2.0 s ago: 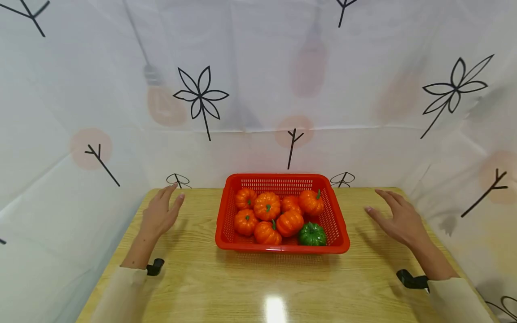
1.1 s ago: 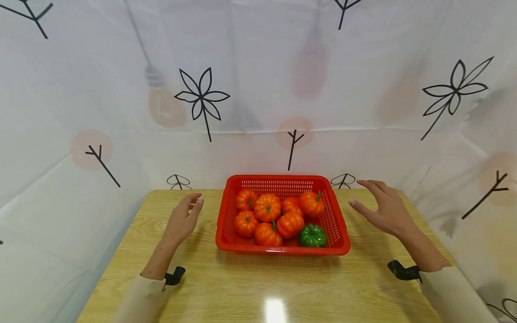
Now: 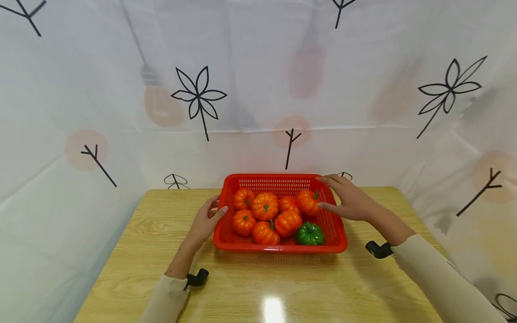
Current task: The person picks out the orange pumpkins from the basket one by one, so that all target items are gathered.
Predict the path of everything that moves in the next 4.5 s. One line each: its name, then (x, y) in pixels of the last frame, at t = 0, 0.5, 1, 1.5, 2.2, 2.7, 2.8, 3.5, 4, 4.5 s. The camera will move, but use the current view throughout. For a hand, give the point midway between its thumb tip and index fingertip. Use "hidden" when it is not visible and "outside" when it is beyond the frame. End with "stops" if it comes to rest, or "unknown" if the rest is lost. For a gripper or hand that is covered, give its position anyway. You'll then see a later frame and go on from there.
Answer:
orange pumpkin: (309, 202) (309, 202) (308, 202) (307, 202) (312, 199) (327, 192) (332, 191) (353, 193) (347, 196) (344, 196)
right hand: (326, 194) (314, 197) (310, 201) (311, 203) (315, 199) (329, 193) (333, 191) (356, 193) (351, 196) (349, 196)

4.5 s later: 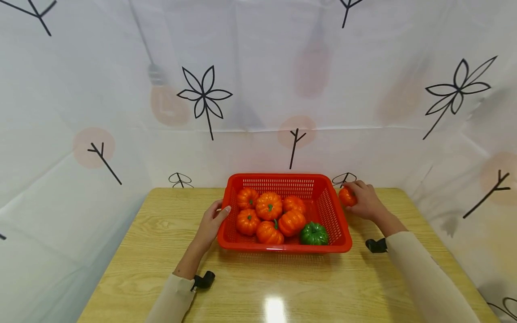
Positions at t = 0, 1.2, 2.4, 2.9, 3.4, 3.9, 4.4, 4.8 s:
orange pumpkin: (292, 223) (292, 223) (292, 223) (291, 223) (294, 222) (309, 214) (331, 201) (350, 193)
right hand: (353, 197) (353, 192) (297, 216) (293, 223) (297, 221) (315, 215) (339, 204) (358, 194)

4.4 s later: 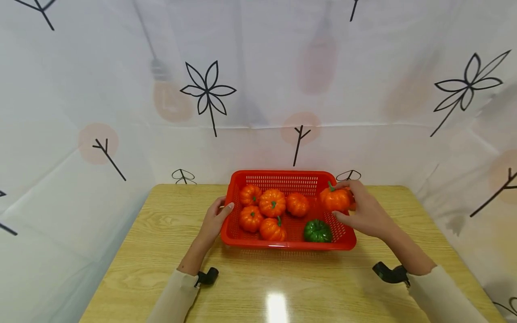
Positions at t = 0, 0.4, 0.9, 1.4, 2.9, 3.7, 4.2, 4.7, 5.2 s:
orange pumpkin: (335, 199) (355, 191) (374, 185) (383, 190) (380, 198) stops
right hand: (343, 202) (363, 192) (382, 188) (392, 191) (392, 193) (330, 192) (300, 199) (284, 200) (279, 202)

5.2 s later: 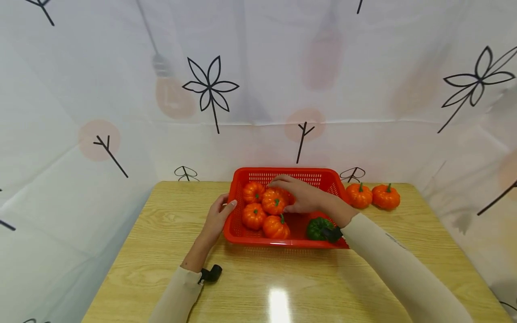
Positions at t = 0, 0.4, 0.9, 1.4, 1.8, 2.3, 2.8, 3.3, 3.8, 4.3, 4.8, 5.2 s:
orange pumpkin: (275, 201) (275, 202) (275, 202) (277, 200) (289, 195) (316, 190) (346, 187) (378, 185) (403, 188) (412, 191) (416, 192) (413, 195)
right hand: (282, 200) (280, 203) (279, 204) (282, 201) (293, 195) (320, 190) (352, 187) (385, 184) (410, 183) (423, 188) (428, 188) (428, 191)

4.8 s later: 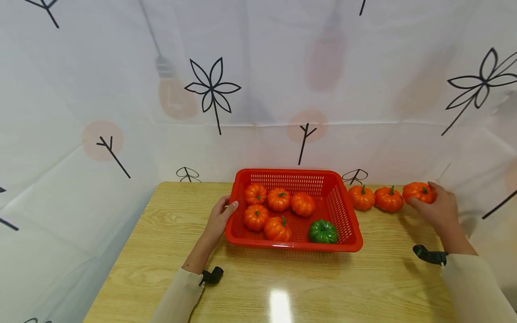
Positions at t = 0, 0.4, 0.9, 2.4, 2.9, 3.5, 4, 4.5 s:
right hand: (431, 191) (432, 194) (429, 197) (343, 194) (307, 207) (287, 220) (282, 226) (282, 227)

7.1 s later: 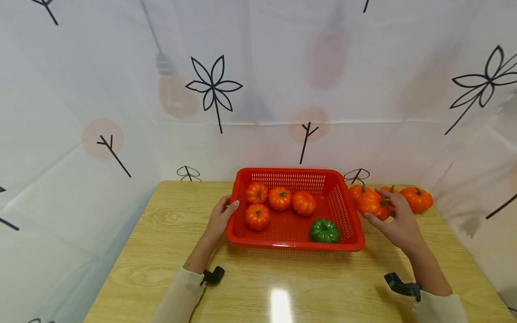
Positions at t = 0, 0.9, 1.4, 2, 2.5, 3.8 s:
orange pumpkin: (372, 206) (370, 218) (370, 217) (370, 216) hidden hidden
right hand: (378, 203) (373, 219) (374, 218) (367, 205) (343, 202) (310, 200)

